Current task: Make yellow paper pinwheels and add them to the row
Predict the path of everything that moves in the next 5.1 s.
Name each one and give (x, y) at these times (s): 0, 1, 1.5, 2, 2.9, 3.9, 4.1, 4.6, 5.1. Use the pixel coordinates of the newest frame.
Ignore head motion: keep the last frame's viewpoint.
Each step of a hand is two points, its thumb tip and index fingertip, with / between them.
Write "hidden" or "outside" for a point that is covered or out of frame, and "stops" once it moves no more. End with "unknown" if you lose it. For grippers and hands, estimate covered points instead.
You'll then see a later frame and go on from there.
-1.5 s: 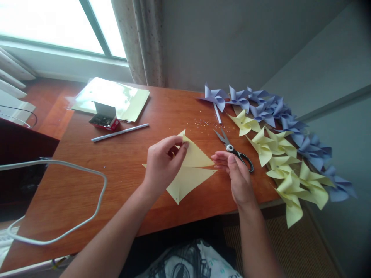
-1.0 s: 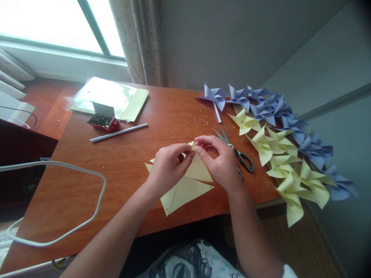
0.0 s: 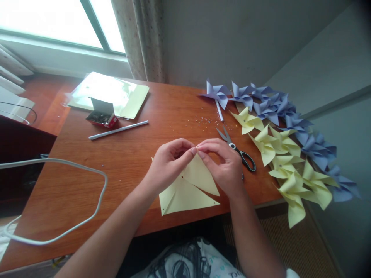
left hand: (201, 154)/(198, 154) (200, 153)/(196, 153) (201, 154)/(197, 154) (201, 154)/(197, 155) (198, 152)/(196, 154) (198, 153)/(197, 157) (196, 153)/(197, 157) (193, 152)/(194, 155) (196, 152)/(196, 155)

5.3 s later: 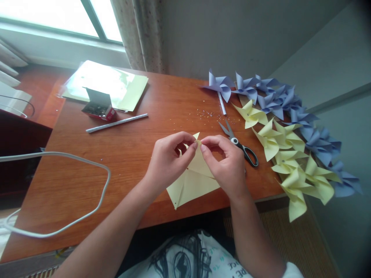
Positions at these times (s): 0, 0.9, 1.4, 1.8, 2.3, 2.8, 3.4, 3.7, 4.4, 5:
left hand: (198, 146)/(197, 150) (194, 144)/(195, 147) (191, 142)/(191, 144) (190, 141)/(191, 143) (194, 141)/(193, 143) (195, 143)/(197, 146) (201, 148)/(201, 153) (202, 148)/(201, 150) (200, 147)/(198, 150) (199, 144)/(197, 147)
right hand: (203, 146)/(200, 146) (203, 146)/(197, 143) (201, 148)/(194, 142) (200, 148)/(191, 141) (200, 147)/(192, 141) (204, 145)/(199, 143) (204, 146)/(205, 147) (204, 145)/(203, 148) (239, 154)/(242, 144) (233, 161)/(238, 143)

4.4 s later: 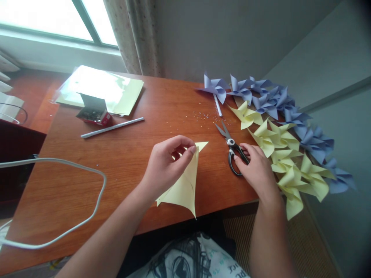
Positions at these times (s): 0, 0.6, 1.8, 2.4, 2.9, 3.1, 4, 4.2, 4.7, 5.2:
scissors with black and white handles: (231, 143) (236, 142) (212, 154) (212, 154) (213, 155) (212, 155) (226, 121) (225, 125) (230, 124) (235, 145)
right hand: (237, 155)/(239, 145) (230, 163)/(234, 144) (210, 173)/(215, 147) (212, 173)/(216, 147) (213, 172)/(216, 147) (213, 171)/(215, 147) (232, 130)/(214, 133) (233, 131)/(214, 138) (231, 137)/(220, 138) (237, 161)/(241, 151)

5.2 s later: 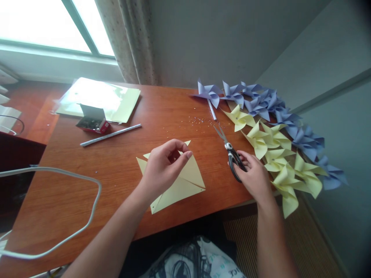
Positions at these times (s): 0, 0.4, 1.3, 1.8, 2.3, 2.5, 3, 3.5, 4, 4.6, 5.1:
yellow paper square with diagonal cuts: (177, 177) (178, 177) (180, 173) (179, 173) (179, 178) (179, 179) (189, 161) (194, 158) (184, 155) (175, 153) (178, 165)
left hand: (193, 153)/(187, 157) (193, 153)/(188, 156) (191, 155)/(190, 153) (192, 153)/(190, 156) (194, 153)/(189, 156) (195, 155)/(191, 159) (175, 140)/(175, 141) (182, 143)/(182, 136) (174, 138)/(168, 141) (176, 141)/(174, 146) (184, 146)/(181, 145)
right hand: (232, 162)/(235, 152) (234, 160)/(238, 152) (219, 156)/(216, 149) (197, 157)/(192, 155) (195, 157)/(194, 159) (194, 156)/(193, 159) (219, 148)/(218, 149) (228, 152)/(227, 153) (217, 151)/(218, 152) (217, 156)/(217, 149) (192, 152)/(190, 149)

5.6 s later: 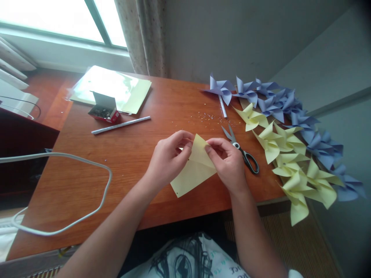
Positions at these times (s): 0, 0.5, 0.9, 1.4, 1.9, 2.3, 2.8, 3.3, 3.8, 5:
yellow paper square with diagonal cuts: (190, 161) (186, 166) (188, 170) (184, 172) (184, 172) (185, 171) (184, 171) (185, 170) (185, 170) (186, 173)
left hand: (192, 146)/(196, 143) (197, 144)/(196, 146) (199, 150)/(200, 153) (199, 149)/(200, 153) (201, 147)/(200, 153) (201, 149)/(200, 153) (203, 147)/(201, 151) (204, 148)/(201, 152) stops
right hand: (205, 147)/(204, 145) (206, 148)/(205, 146) (203, 145)/(200, 146) (205, 151)/(198, 150) (205, 150)/(198, 148) (206, 147)/(202, 146) (204, 148)/(202, 148) (203, 149)/(201, 149) (203, 148)/(201, 150) (204, 150)/(201, 154)

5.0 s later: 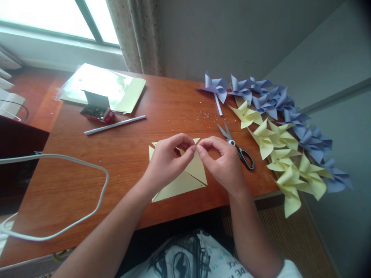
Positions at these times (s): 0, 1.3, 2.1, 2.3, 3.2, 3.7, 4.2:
left hand: (198, 148)/(196, 152) (197, 149)/(197, 152) (192, 147)/(195, 150) (194, 147)/(196, 149) (193, 145)/(194, 147) (192, 144)/(193, 145) (191, 143)/(191, 145)
right hand: (200, 148)/(197, 151) (200, 147)/(199, 149) (199, 147)/(196, 150) (200, 145)/(197, 147) (199, 145)/(197, 148) (200, 147)/(197, 149) (198, 148)/(190, 143)

